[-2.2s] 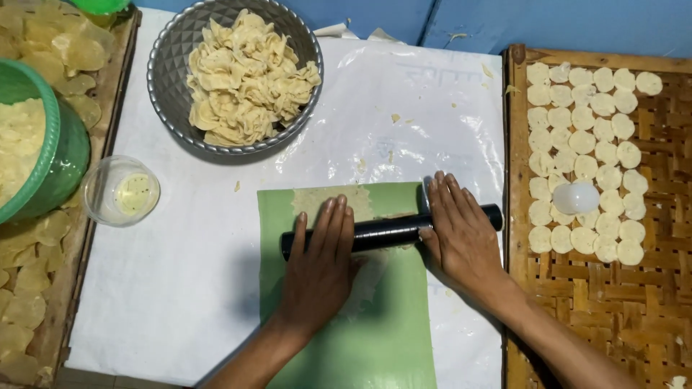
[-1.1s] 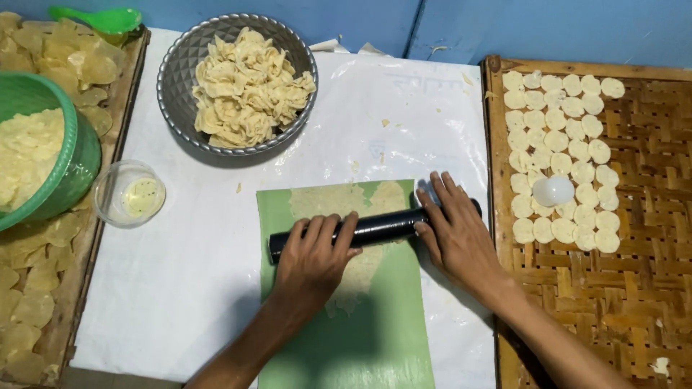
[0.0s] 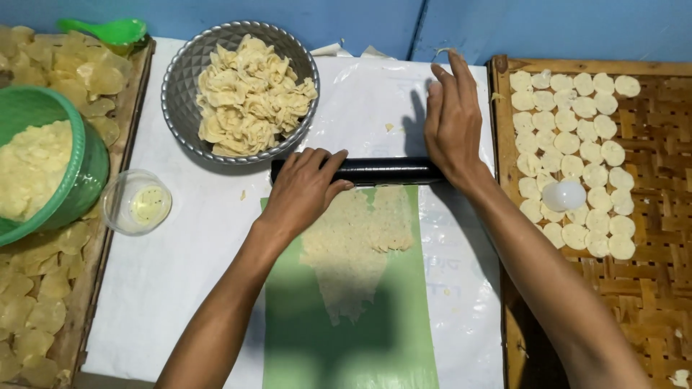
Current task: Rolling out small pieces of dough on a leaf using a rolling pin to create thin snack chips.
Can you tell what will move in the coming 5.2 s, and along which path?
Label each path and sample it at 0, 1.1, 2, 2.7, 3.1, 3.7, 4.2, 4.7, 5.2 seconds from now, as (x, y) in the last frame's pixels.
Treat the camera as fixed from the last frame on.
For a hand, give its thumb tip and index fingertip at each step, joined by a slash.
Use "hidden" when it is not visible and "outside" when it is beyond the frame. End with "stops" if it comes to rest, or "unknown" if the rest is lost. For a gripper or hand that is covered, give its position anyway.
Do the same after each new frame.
black rolling pin: (374, 172) (318, 182) (345, 207) (357, 192) (358, 216) (354, 193) (364, 233) (365, 224) (361, 222)
left hand: (350, 185)/(344, 153) (284, 235)/(267, 212) (327, 237)/(308, 215) (350, 186)/(325, 157) (359, 240)/(331, 195) (350, 212)/(339, 176) (361, 242)/(335, 203) (365, 229)/(337, 187) (365, 234)/(339, 187)
right hand: (438, 85)/(432, 67) (388, 166)/(389, 160) (427, 204)/(418, 194) (383, 158)/(384, 132) (391, 209)/(394, 166) (387, 167)/(386, 130) (385, 212)/(382, 177) (386, 202)/(387, 161) (381, 196)/(379, 157)

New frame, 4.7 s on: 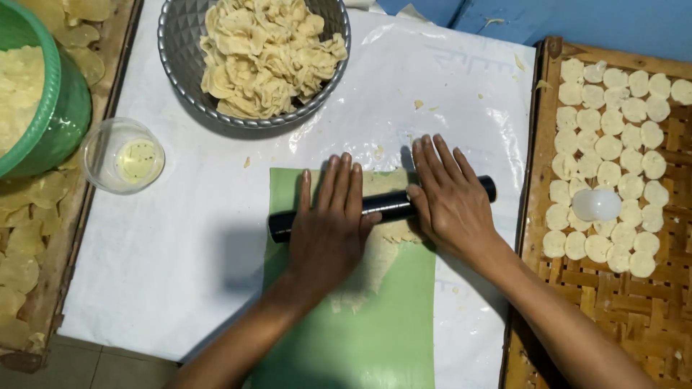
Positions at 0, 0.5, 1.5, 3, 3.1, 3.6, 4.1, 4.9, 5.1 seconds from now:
black rolling pin: (383, 209) (378, 206) (366, 145) (284, 235) (285, 234) (292, 235) (296, 233) (307, 230) (304, 233)
left hand: (384, 214)/(358, 166) (382, 218)/(360, 166) (350, 145)/(322, 134) (244, 248)/(265, 258) (246, 248)/(268, 259) (251, 248)/(269, 257) (257, 246)/(272, 253) (270, 243)/(278, 250) (270, 246)/(281, 252)
right hand: (407, 188)/(413, 144) (402, 180)/(405, 139) (451, 133)/(454, 139) (358, 167)/(356, 165) (358, 159)/(357, 156) (429, 194)/(440, 188) (437, 210)/(432, 195) (441, 198)/(438, 183) (436, 184)/(442, 169)

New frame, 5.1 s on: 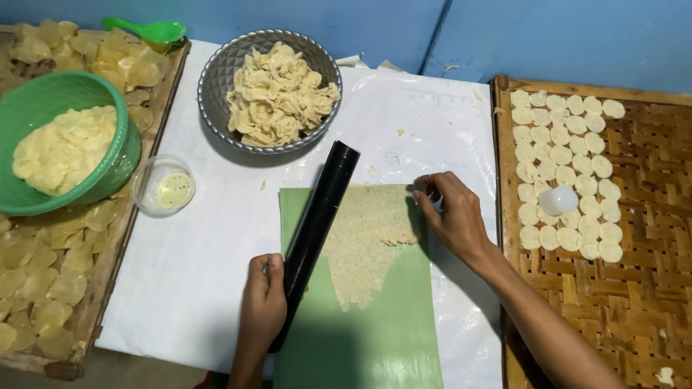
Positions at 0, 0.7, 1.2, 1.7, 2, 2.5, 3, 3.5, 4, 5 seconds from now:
black rolling pin: (307, 246) (257, 254) (250, 254) (251, 252) (254, 252) (260, 249) (268, 249) (273, 248) (275, 250) (373, 211)
small piece of dough: hidden hidden hidden hidden (276, 79) (391, 166) (399, 176) (406, 186) (421, 206) (419, 219)
left hand: (277, 259)/(286, 266) (234, 270)/(265, 277) (229, 270)/(264, 269) (229, 268)/(264, 270) (233, 267)/(268, 267) (239, 265)/(263, 271) (247, 264)/(273, 269) (251, 261)/(276, 267) (253, 263)/(275, 269) (369, 233)/(354, 201)
right hand: (417, 194)/(421, 182) (348, 178)/(352, 185) (266, 87)/(267, 88) (271, 69)/(271, 70) (264, 82)/(271, 79) (395, 176)/(390, 159) (370, 204)/(372, 194) (409, 193)/(408, 177) (428, 209)/(432, 199) (441, 244)/(430, 226)

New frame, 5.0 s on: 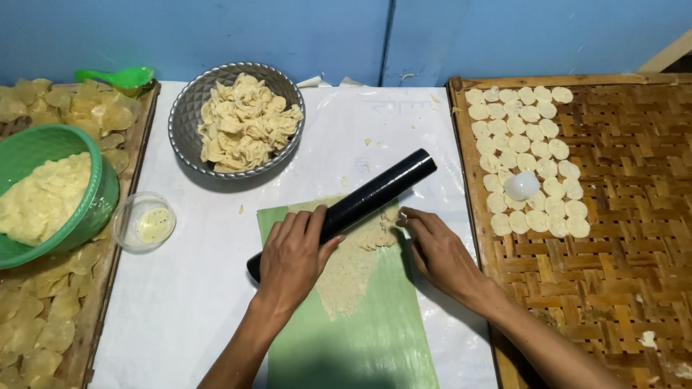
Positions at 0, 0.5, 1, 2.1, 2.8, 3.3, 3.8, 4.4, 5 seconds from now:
black rolling pin: (342, 216) (356, 222) (353, 218) (352, 221) (345, 193) (342, 202) (347, 222) (351, 248) (359, 245)
left hand: (340, 238)/(323, 209) (349, 237)/(352, 208) (360, 223)/(345, 186) (358, 233)/(350, 201) (354, 193)/(342, 163) (351, 216)/(341, 184) (360, 209)/(339, 177) (366, 263)/(359, 225) (370, 260)/(365, 222)
right hand: (414, 242)/(401, 225) (403, 203)/(404, 179) (397, 195)/(404, 166) (407, 192)/(411, 168) (380, 141)/(388, 126) (391, 146)/(407, 127) (382, 188)/(394, 155) (398, 214)/(397, 194) (376, 188)/(376, 188)

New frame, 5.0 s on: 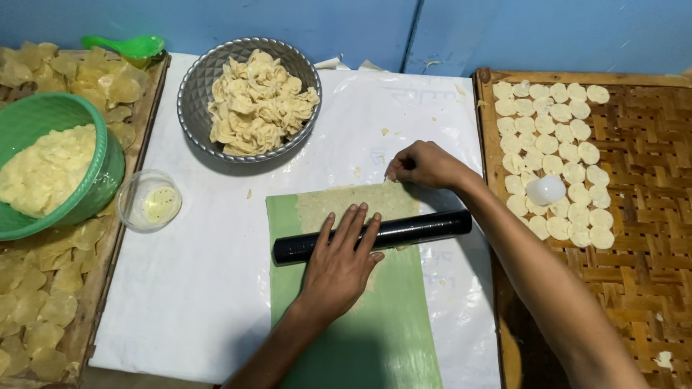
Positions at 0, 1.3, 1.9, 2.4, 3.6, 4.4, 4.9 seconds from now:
black rolling pin: (373, 237) (367, 222) (365, 221) (367, 235) (366, 240) (373, 251) (378, 278)
left hand: (384, 253)/(381, 213) (373, 229)/(378, 207) (367, 235)/(370, 202) (370, 232)/(349, 192) (362, 250)/(350, 213) (370, 254)/(342, 208) (377, 310)/(356, 264)
right hand: (392, 178)/(391, 178) (418, 257)/(405, 238) (408, 174)/(422, 149) (407, 219)/(422, 179) (393, 202)/(404, 177) (405, 240)/(409, 198) (433, 230)/(427, 209)

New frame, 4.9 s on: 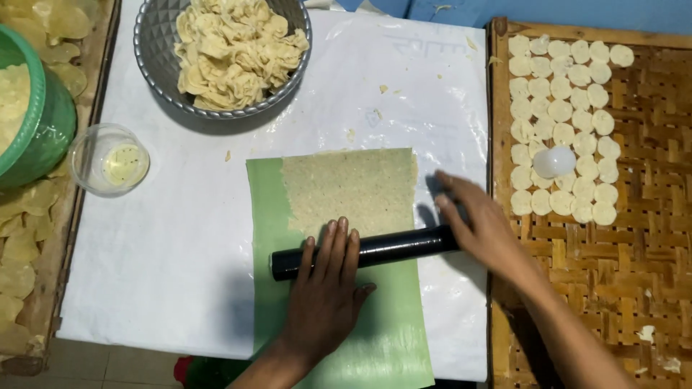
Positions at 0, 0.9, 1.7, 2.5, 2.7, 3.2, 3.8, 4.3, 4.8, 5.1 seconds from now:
black rolling pin: (378, 250) (391, 251) (391, 251) (391, 255) (392, 257) (386, 259) (386, 203) (385, 248) (386, 198) (381, 238)
left hand: (375, 282)/(356, 234) (381, 287)/(367, 235) (381, 286)/(367, 235) (375, 290)/(371, 243) (375, 287)/(371, 242) (374, 271)/(377, 241) (385, 219)/(379, 188) (386, 306)/(379, 247) (405, 201)/(377, 142) (376, 278)/(374, 232)
right hand: (441, 200)/(436, 176) (434, 170)/(430, 165) (430, 188)/(428, 185) (424, 212)/(424, 214) (431, 213)/(426, 212) (435, 230)/(430, 217) (450, 178)/(453, 171) (439, 279)/(463, 232) (435, 181)/(456, 140) (403, 336)/(423, 260)

